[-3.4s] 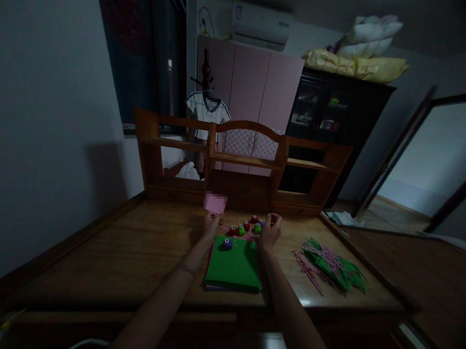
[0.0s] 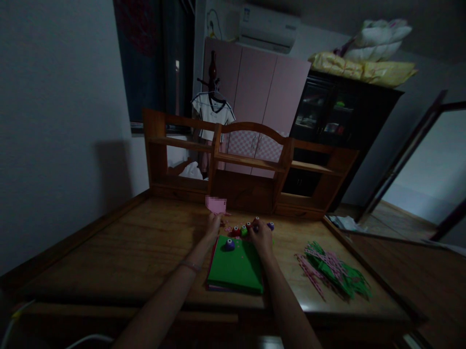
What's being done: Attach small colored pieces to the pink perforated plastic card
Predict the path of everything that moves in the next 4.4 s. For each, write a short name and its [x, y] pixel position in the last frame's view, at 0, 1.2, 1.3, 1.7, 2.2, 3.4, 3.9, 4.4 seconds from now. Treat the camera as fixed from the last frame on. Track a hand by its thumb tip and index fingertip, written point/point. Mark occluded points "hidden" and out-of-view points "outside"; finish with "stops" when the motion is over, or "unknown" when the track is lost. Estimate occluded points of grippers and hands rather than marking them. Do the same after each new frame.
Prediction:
pink perforated card: [216, 206] [226, 204] [229, 204] [234, 208] [234, 208] [240, 212] stops
purple craft punch: [229, 245] [251, 217] [251, 216] [246, 218] stops
left hand: [224, 214]/[226, 215] [231, 211]/[233, 216] [233, 212]/[234, 217] [238, 216]/[237, 217] [238, 217]/[238, 218] [239, 220]/[239, 218] [243, 223]/[244, 221] unknown
right hand: [252, 225]/[253, 225] [249, 220]/[251, 215] [248, 221]/[251, 215] [246, 224]/[248, 216] [247, 224]/[248, 217] [244, 224]/[246, 217] stops

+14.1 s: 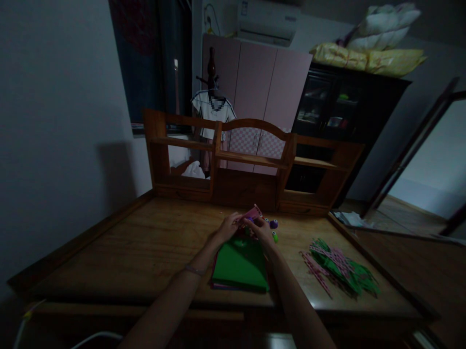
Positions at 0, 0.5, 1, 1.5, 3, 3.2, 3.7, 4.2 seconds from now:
pink perforated card: [252, 213] [253, 214] [248, 209] [237, 203] [239, 203] stops
purple craft punch: [250, 220] [251, 221] [251, 220] [256, 215] [262, 215] [262, 215] [260, 215] [255, 218]
left hand: [245, 220]/[247, 222] [245, 221]/[247, 224] [244, 217]/[245, 218] [236, 210]/[238, 213] [237, 211]/[238, 216] stops
right hand: [248, 221]/[247, 219] [249, 221]/[248, 220] [249, 220]/[248, 218] [264, 212]/[253, 217] [270, 209]/[257, 217] [270, 210]/[257, 216] [269, 209]/[257, 220] [259, 212]/[252, 221]

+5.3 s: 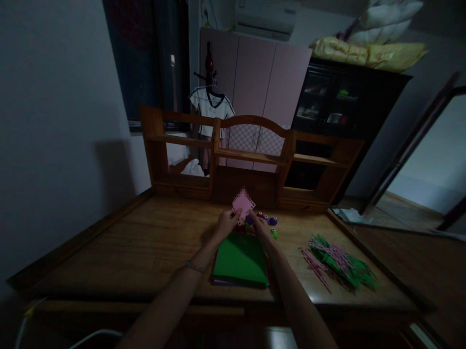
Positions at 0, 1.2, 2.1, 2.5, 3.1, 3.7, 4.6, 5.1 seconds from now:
purple craft punch: [250, 219] [249, 219] [248, 219] [248, 218] [248, 219] [248, 219] [249, 217] [258, 214]
right hand: [252, 213]/[253, 225] [248, 215]/[246, 222] [244, 219]/[246, 224] [245, 218]/[247, 224] [245, 218]/[246, 226] [245, 218]/[247, 226] [246, 217]/[245, 220] [266, 208]/[252, 216]

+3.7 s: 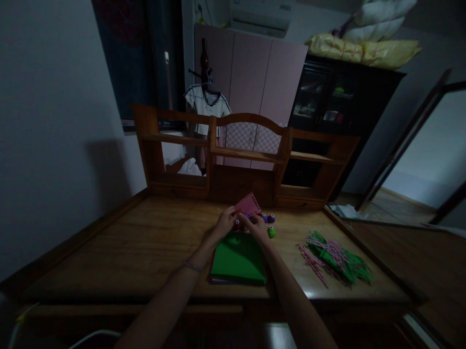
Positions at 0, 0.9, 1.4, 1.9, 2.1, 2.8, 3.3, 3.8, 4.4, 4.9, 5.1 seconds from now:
pink perforated card: [248, 206] [246, 203] [241, 200] [239, 198] [239, 198] [239, 198] [238, 198] [223, 194] [220, 197] stops
purple craft punch: [245, 217] [246, 215] [256, 212] [261, 211] [264, 212] [255, 214] [262, 213] [245, 215] [252, 222] [258, 227] [258, 227]
left hand: [240, 213]/[243, 212] [241, 213]/[243, 212] [238, 208]/[239, 215] [237, 208]/[237, 217] [236, 208]/[236, 219] [235, 208]/[234, 218] [235, 207]/[235, 217] [231, 204]/[231, 210] stops
right hand: [242, 217]/[244, 224] [244, 215]/[243, 218] [263, 206]/[250, 215] [268, 207]/[256, 212] [265, 210]/[258, 214] [260, 205]/[249, 212] [268, 205]/[257, 215] [244, 217]/[244, 213] [238, 224]/[241, 228] [232, 238]/[233, 231] [235, 237]/[234, 231]

